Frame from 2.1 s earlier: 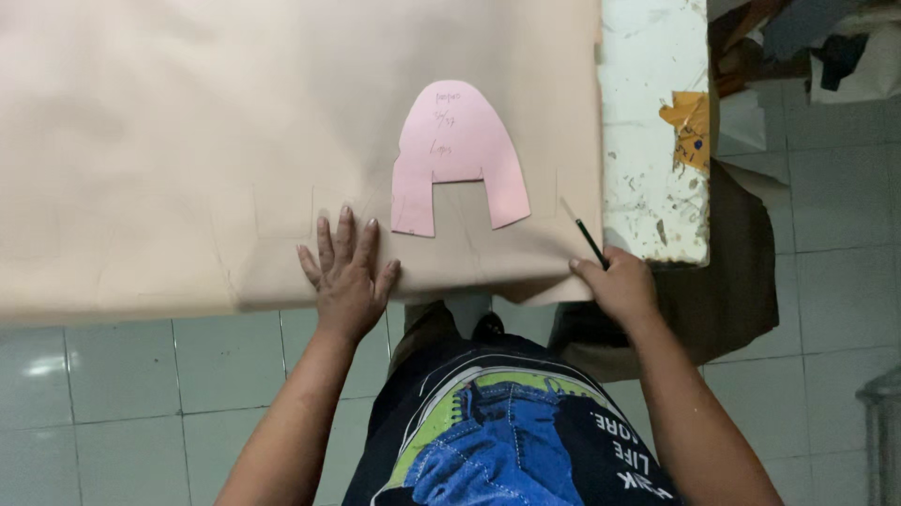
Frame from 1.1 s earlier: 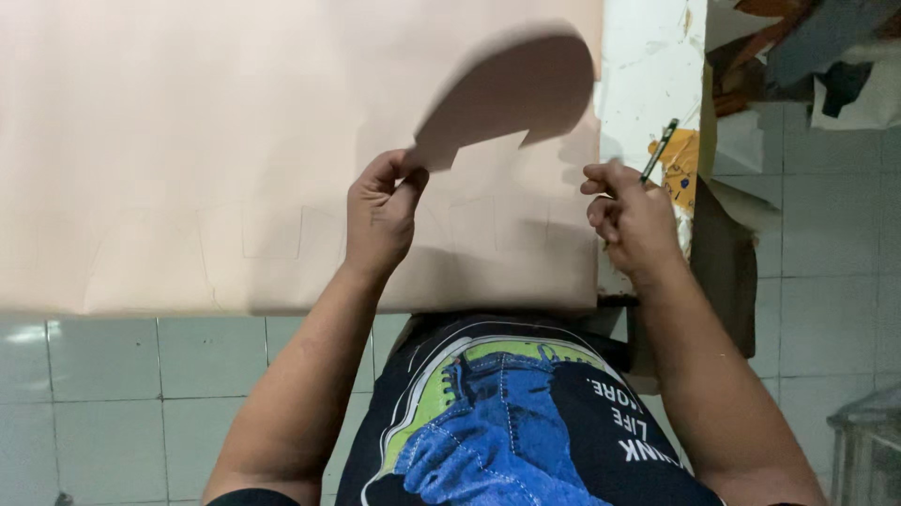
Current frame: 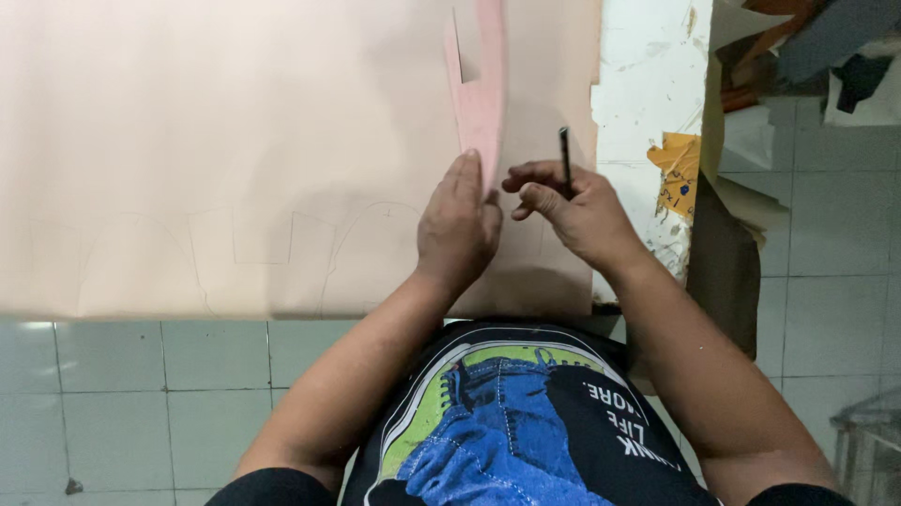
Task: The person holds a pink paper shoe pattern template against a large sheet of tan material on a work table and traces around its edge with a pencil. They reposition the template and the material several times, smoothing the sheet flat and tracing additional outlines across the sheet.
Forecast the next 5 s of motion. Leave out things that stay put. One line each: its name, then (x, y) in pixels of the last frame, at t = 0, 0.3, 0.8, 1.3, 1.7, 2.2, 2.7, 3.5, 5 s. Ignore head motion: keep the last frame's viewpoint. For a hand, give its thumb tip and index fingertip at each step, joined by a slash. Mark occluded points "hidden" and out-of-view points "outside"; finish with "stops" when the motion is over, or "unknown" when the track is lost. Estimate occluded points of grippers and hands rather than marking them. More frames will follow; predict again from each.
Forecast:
pink paper shoe pattern template: (481, 101) (485, 107) (419, 167) (295, 214) (202, 263) (20, 309) (7, 363) (155, 337) (473, 156)
dark pencil: (566, 163) (572, 173) (524, 166) (393, 189) (280, 233) (172, 397) (172, 320) (84, 241) (522, 199)
left hand: (494, 202)/(474, 149) (449, 212)/(455, 177) (361, 257)/(323, 222) (253, 310)/(219, 286) (167, 346)/(159, 325) (81, 396)/(83, 340) (66, 420)/(64, 391) (100, 434)/(133, 409) (416, 215)/(402, 162)
right hand: (533, 184)/(528, 174) (541, 183)/(532, 177) (485, 172)/(487, 172) (367, 216)/(368, 201) (268, 255)/(278, 255) (177, 403)/(138, 401) (170, 342)/(158, 322) (90, 278)/(103, 274) (481, 215)/(481, 217)

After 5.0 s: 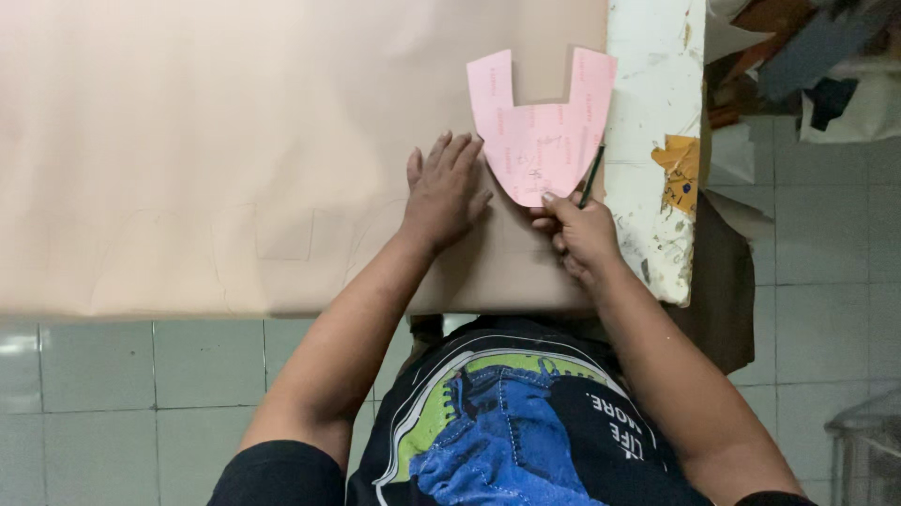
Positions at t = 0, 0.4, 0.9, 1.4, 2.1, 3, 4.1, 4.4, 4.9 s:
pink paper shoe pattern template: (542, 138) (512, 156) (514, 156) (518, 155) stops
dark pencil: (591, 180) (556, 190) (617, 140) (607, 113) (588, 63) (612, 60) (612, 70) (619, 68) (620, 65)
left hand: (485, 196)/(474, 142) (478, 214)/(450, 146) (475, 208)/(456, 151) (481, 204)/(458, 142) (491, 207)/(466, 148) (510, 230)/(474, 179) (511, 232)/(494, 188) (510, 231)/(482, 178) (509, 230)/(485, 185)
right hand: (549, 196)/(546, 200) (522, 215)/(520, 219) (584, 167)/(585, 167) (575, 146)/(579, 155) (576, 97)/(582, 63) (576, 89)/(592, 69) (586, 85)/(585, 74) (591, 81)/(585, 74) (601, 83)/(595, 76)

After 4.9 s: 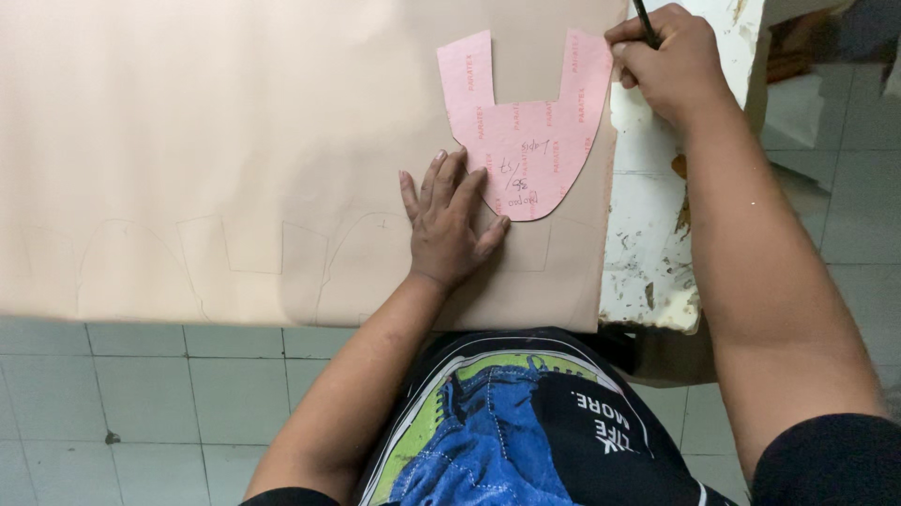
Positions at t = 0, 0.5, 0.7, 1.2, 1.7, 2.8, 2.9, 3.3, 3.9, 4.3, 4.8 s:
dark pencil: (648, 25) (646, 26) (638, 29) (632, 38) (640, 40) (645, 35) (645, 33) (649, 32) (652, 29) (658, 28) (661, 35)
right hand: (622, 48)/(617, 39) (621, 49)/(618, 37) (618, 50)/(615, 40) (602, 100)/(611, 36) (601, 97)/(615, 33) (600, 84)/(619, 41) (600, 70)/(617, 42) (604, 60)/(616, 43) (605, 63)/(624, 41) (629, 51)/(628, 35) (616, 66)/(628, 35)

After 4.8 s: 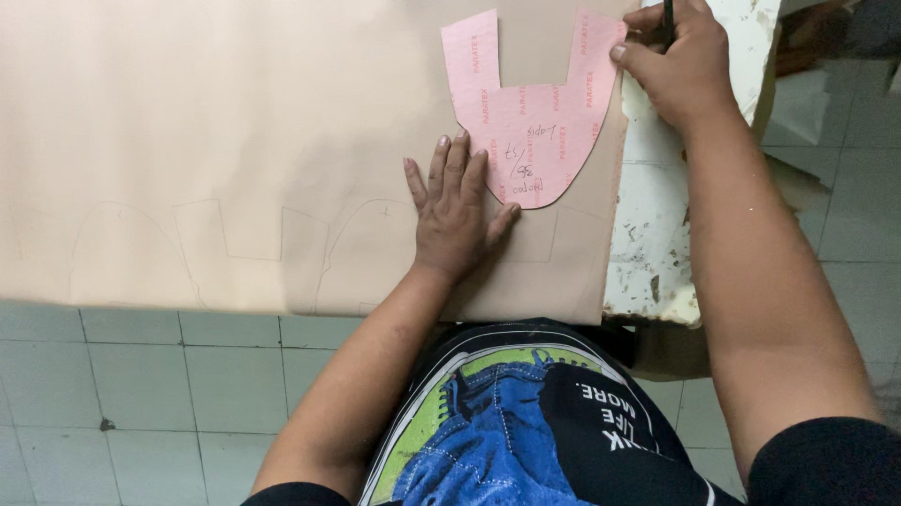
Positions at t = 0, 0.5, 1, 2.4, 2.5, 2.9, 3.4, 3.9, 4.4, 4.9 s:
pink paper shoe pattern template: (534, 124) (534, 123) (531, 124) (540, 121) (539, 122) (549, 115) (558, 109) (533, 112) (510, 120) (505, 131)
dark pencil: (669, 24) (669, 24) (664, 22) (661, 11) (669, 13) (593, 52) (644, 21) outside outside (573, 59)
left hand: (515, 210)/(480, 152) (515, 208)/(479, 149) (514, 213)/(501, 169) (523, 206)/(510, 154) (521, 204)/(508, 153) (551, 194)/(542, 165) (552, 184)/(552, 149) (519, 177)/(542, 132) (537, 151)/(559, 80) (521, 166)/(550, 88)
right hand: (621, 56)/(634, 24) (623, 57)/(635, 23) (618, 56)/(635, 24) (631, 46)/(640, 25) (631, 47)/(646, 16) (563, 77)/(565, 77) (621, 51)/(615, 52) (643, 2)/outside (609, 25)/(615, 17) (585, 78)/(593, 45)

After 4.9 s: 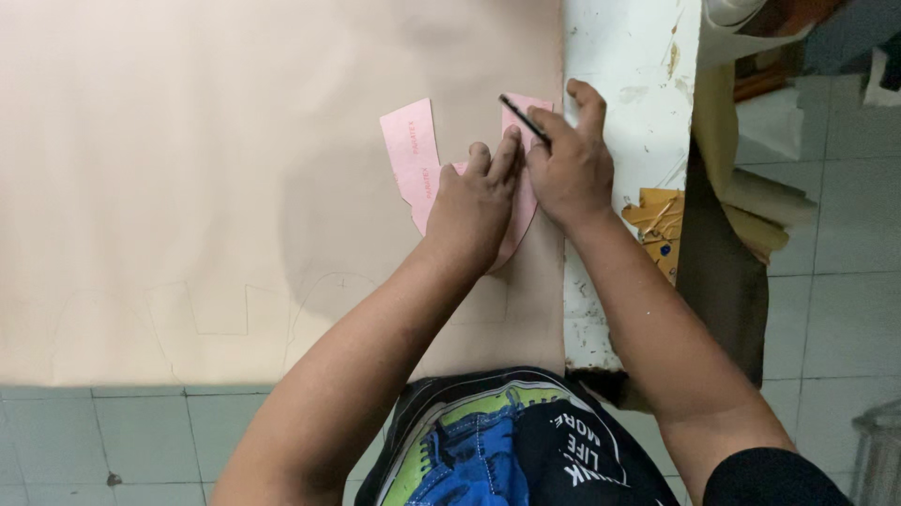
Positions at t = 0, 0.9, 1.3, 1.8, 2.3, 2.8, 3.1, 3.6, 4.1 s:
pink paper shoe pattern template: (467, 191) (475, 184) (480, 178) (485, 181) (483, 172) (491, 163) (485, 158) (463, 154) (463, 154)
dark pencil: (527, 121) (530, 151) (560, 124) (580, 160) (625, 138) (648, 220) (592, 331) (619, 350) (586, 331)
large tan sheet of material: (282, 194) (289, 182) (295, 176) (307, 187) (307, 187) (307, 187) (322, 194) (320, 199) (325, 192)
left hand: (486, 222)/(508, 148) (488, 226)/(517, 141) (488, 217)/(521, 144) (427, 145)/(385, 118) (411, 143)/(401, 106) (418, 129)/(408, 96) (411, 118)/(399, 90) (497, 252)/(504, 227) (510, 301)/(536, 272)
right hand: (539, 138)/(544, 108) (549, 171)/(545, 106) (562, 136)/(578, 92) (556, 175)/(565, 158) (590, 158)/(589, 140) (612, 237)/(607, 233) (574, 337)/(599, 344) (572, 337)/(596, 325) (572, 326)/(586, 325)

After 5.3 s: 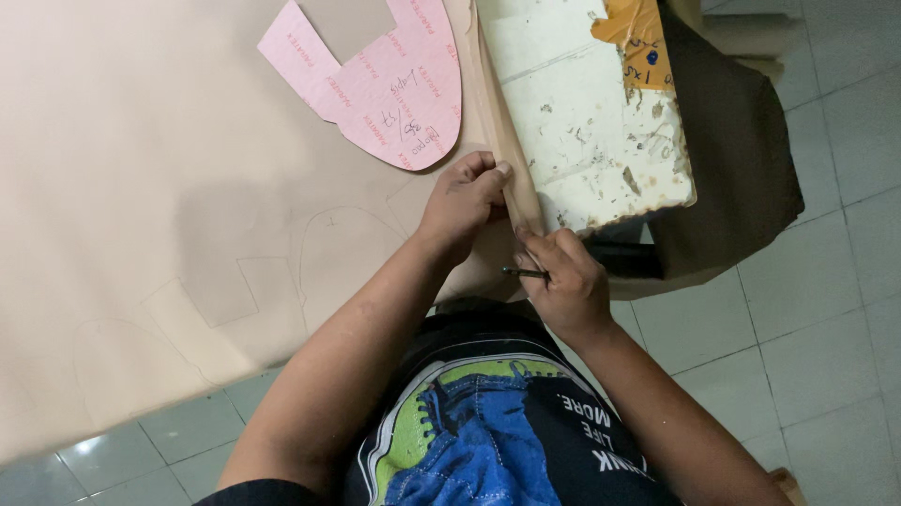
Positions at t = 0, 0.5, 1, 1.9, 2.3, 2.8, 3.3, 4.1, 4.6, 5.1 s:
pink paper shoe pattern template: (383, 84) (383, 84) (383, 84) (383, 84) (383, 84) (383, 84) (383, 84) (387, 72) (399, 68) (403, 63)
dark pencil: (527, 273) (517, 289) (538, 266) (574, 165) (527, 195) (539, 180) (557, 223) outside outside outside
large tan sheet of material: (260, 183) (260, 183) (262, 180) (266, 178) (267, 181) (263, 188) (242, 194) (214, 197) stops
left hand: (505, 165)/(511, 172) (502, 162)/(500, 154) (493, 166)/(496, 155) (498, 173)/(508, 155) (484, 197)/(486, 177) (406, 207)/(382, 170) (430, 209)/(384, 158) (336, 108)/(324, 97) (348, 103)/(334, 95) (354, 112)/(342, 100)
right hand: (519, 259)/(519, 230) (514, 267)/(514, 253) (528, 252)/(534, 228) (557, 169)/(563, 149) (553, 185)/(537, 152) (560, 178)/(543, 148) (580, 216)/(560, 184) (509, 27)/(501, 18) (473, 21)/(482, 15) (485, 28)/(494, 25)

